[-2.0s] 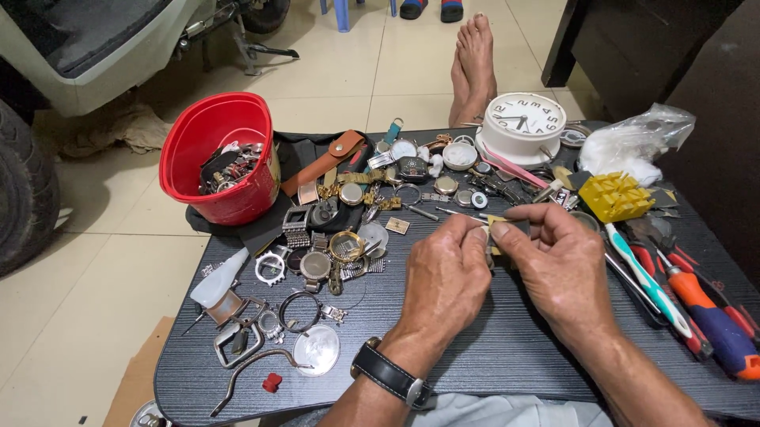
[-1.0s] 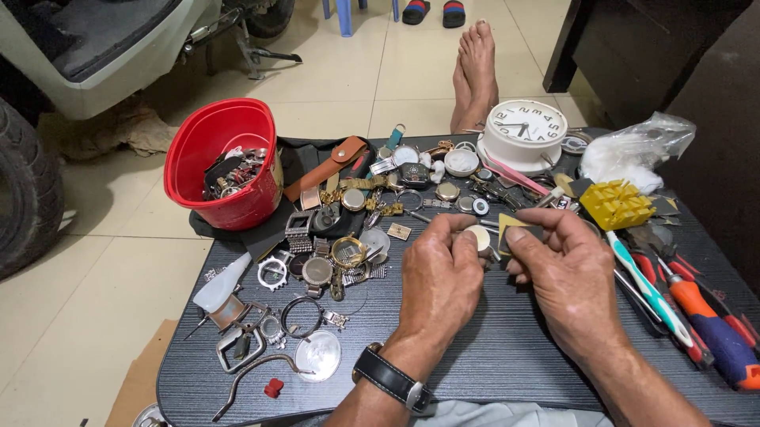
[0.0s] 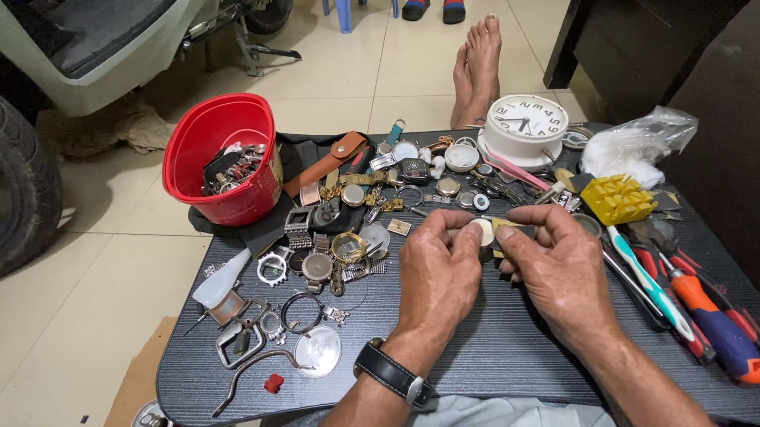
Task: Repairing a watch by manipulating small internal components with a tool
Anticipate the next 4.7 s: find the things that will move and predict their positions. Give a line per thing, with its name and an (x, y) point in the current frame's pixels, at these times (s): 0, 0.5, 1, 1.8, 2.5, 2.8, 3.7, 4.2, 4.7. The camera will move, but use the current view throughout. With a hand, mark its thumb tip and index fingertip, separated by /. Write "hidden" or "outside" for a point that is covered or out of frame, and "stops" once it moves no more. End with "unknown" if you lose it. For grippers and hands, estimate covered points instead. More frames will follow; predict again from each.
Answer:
left hand: (474, 230)/(475, 227) (469, 226)/(470, 228) (482, 235)/(478, 240) (481, 238)/(485, 242) (474, 236)/(478, 224) (474, 233)/(475, 232) (475, 241)/(481, 235) (472, 238)/(477, 235) (481, 241)/(486, 237)
right hand: (505, 237)/(508, 223) (512, 233)/(515, 222) (510, 236)/(513, 223) (507, 236)/(512, 222) (513, 230)/(517, 219) (501, 238)/(506, 225) (500, 231)/(512, 220) (493, 237)/(502, 223) (509, 226)/(521, 211)

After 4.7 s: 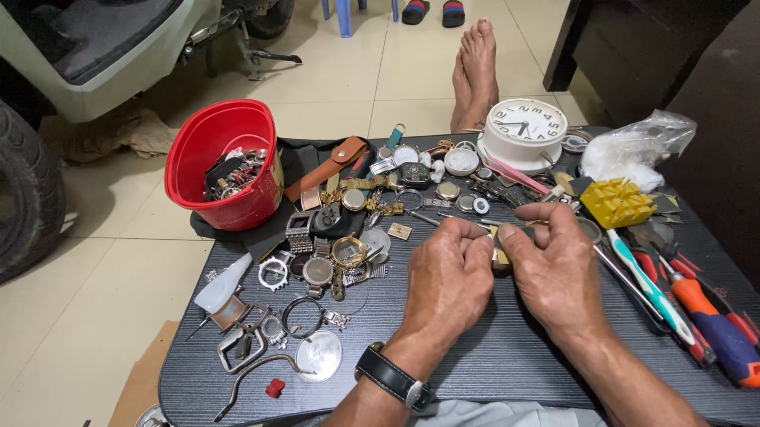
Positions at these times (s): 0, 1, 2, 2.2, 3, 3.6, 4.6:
small round cream watch dial: (492, 236) (482, 234) (483, 229) (486, 235) (478, 230) (481, 228) (485, 232)
folded yellow and grey sandpaper piece: (500, 247) (501, 235) (488, 243) (496, 242) (507, 233) (500, 238) (501, 241)
left hand: (481, 245)/(486, 241) (472, 241)/(477, 231) (471, 243)/(480, 228) (475, 245)/(483, 233) (467, 239)/(472, 225) (469, 238)/(474, 224) (478, 241)/(485, 227)
right hand: (509, 230)/(520, 214) (502, 236)/(514, 220) (492, 242)/(503, 235) (493, 239)/(507, 229) (515, 229)/(524, 218) (506, 234)/(519, 225) (503, 233)/(515, 220)

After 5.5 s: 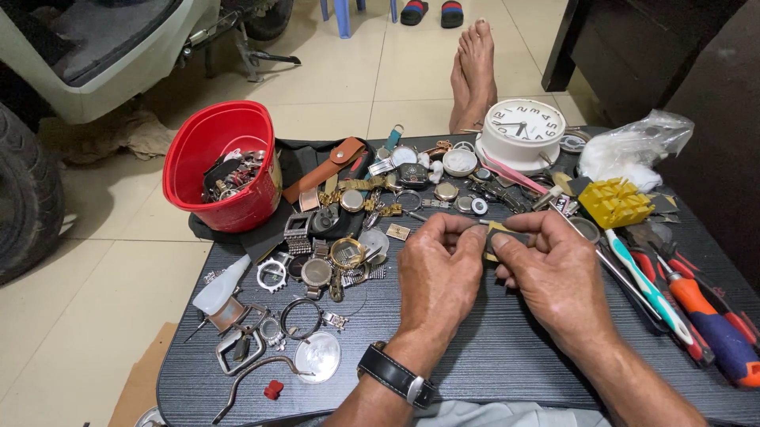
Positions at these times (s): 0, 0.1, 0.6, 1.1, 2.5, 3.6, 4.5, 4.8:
folded yellow and grey sandpaper piece: (499, 236) (500, 236) (498, 238) (521, 226) (501, 240) (494, 247) (491, 253) (498, 247)
left hand: (477, 235)/(479, 234) (477, 237)/(478, 234) (477, 235)/(477, 234) (474, 235)/(475, 231) (471, 247)/(463, 216) (471, 238)/(476, 227) (474, 240)/(478, 228) (472, 240)/(481, 219)
right hand: (499, 241)/(508, 225) (500, 240)/(511, 225) (497, 241)/(510, 225) (526, 224)/(538, 211) (499, 249)/(503, 231) (495, 250)/(506, 245) (494, 249)/(508, 250) (495, 249)/(503, 232)

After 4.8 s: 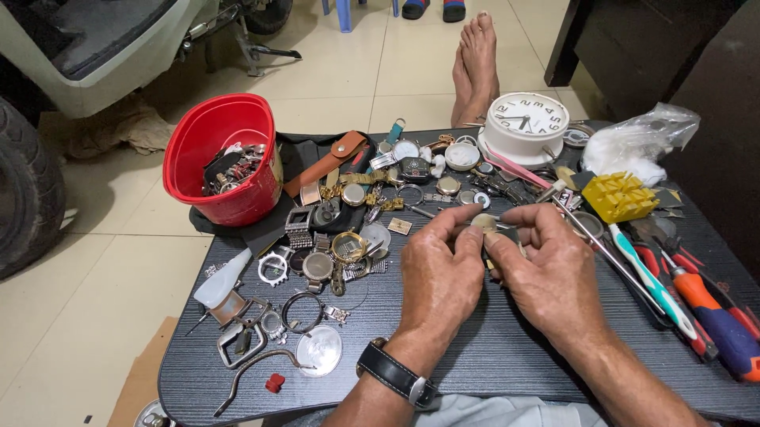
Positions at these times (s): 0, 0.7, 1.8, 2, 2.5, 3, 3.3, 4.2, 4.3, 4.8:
small round cream watch dial: (483, 225) (483, 225) (479, 240) (485, 243) (488, 231) (483, 242) (482, 241) (475, 228) (479, 227) (485, 225)
left hand: (473, 234)/(482, 213) (479, 228)/(475, 230) (465, 231)/(473, 217) (471, 236)/(472, 215) (488, 236)/(471, 216) (471, 239)/(465, 214) (471, 237)/(467, 211) (472, 234)/(474, 222) (478, 233)/(476, 224) (477, 234)/(471, 227)
right hand: (496, 243)/(504, 226) (496, 240)/(503, 234) (496, 248)/(504, 219) (501, 245)/(514, 213) (503, 238)/(515, 218) (495, 243)/(511, 218) (499, 244)/(510, 218) (494, 248)/(502, 233) (496, 245)/(506, 233) (494, 246)/(499, 239)

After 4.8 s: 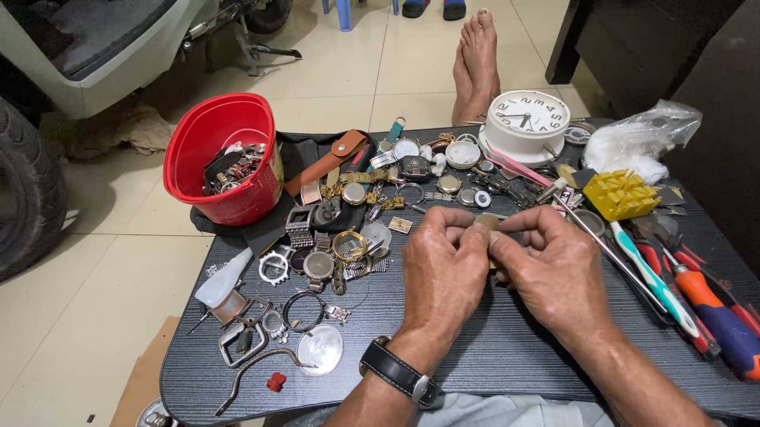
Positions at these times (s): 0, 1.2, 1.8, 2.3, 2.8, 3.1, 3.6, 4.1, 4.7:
small round cream watch dial: (486, 223) (469, 223) (486, 225) (481, 230) (481, 230) (483, 231) (484, 231) (473, 226) (481, 228)
left hand: (478, 232)/(472, 226) (455, 223)/(466, 205) (474, 227)/(475, 219) (468, 230)/(476, 217) (468, 232)/(483, 220) (467, 232)/(481, 222) (470, 233)/(483, 225) (465, 232)/(474, 212) (472, 232)/(478, 227)
right hand: (495, 244)/(500, 237) (505, 228)/(510, 216) (493, 233)/(505, 226) (496, 233)/(508, 221) (495, 236)/(509, 223) (497, 236)/(509, 221) (500, 231)/(514, 221) (503, 229)/(512, 216) (499, 239)/(510, 225)

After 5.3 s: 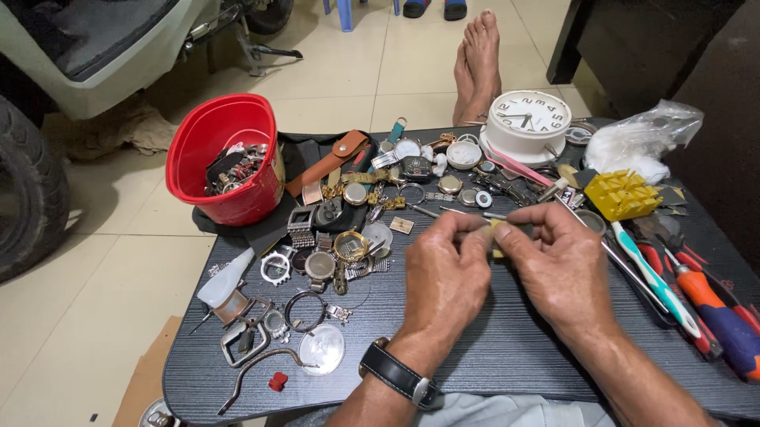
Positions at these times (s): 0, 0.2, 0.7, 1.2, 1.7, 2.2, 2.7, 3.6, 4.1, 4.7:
small round cream watch dial: (486, 235) (483, 235) (485, 244) (478, 232) (470, 227) (484, 226) (474, 226) (490, 231) (476, 228) (489, 229)
folded yellow and grey sandpaper piece: (498, 234) (493, 235) (492, 241) (496, 238) (503, 236) (494, 247) (502, 232) (506, 225) (514, 227) (507, 236)
left hand: (478, 236)/(486, 230) (472, 237)/(483, 228) (464, 235)/(465, 209) (463, 232)/(465, 209) (459, 231)/(460, 205) (477, 229)/(478, 227) (461, 228)/(469, 205) (484, 234)/(494, 237) (472, 234)/(468, 199) (479, 235)/(491, 225)
right hand: (501, 230)/(510, 219) (500, 239)/(508, 224) (496, 243)/(496, 228) (501, 235)/(509, 223) (501, 228)/(513, 219) (497, 238)/(509, 229) (499, 235)/(513, 216) (509, 230)/(519, 212) (516, 231)/(517, 221) (502, 242)/(507, 229)

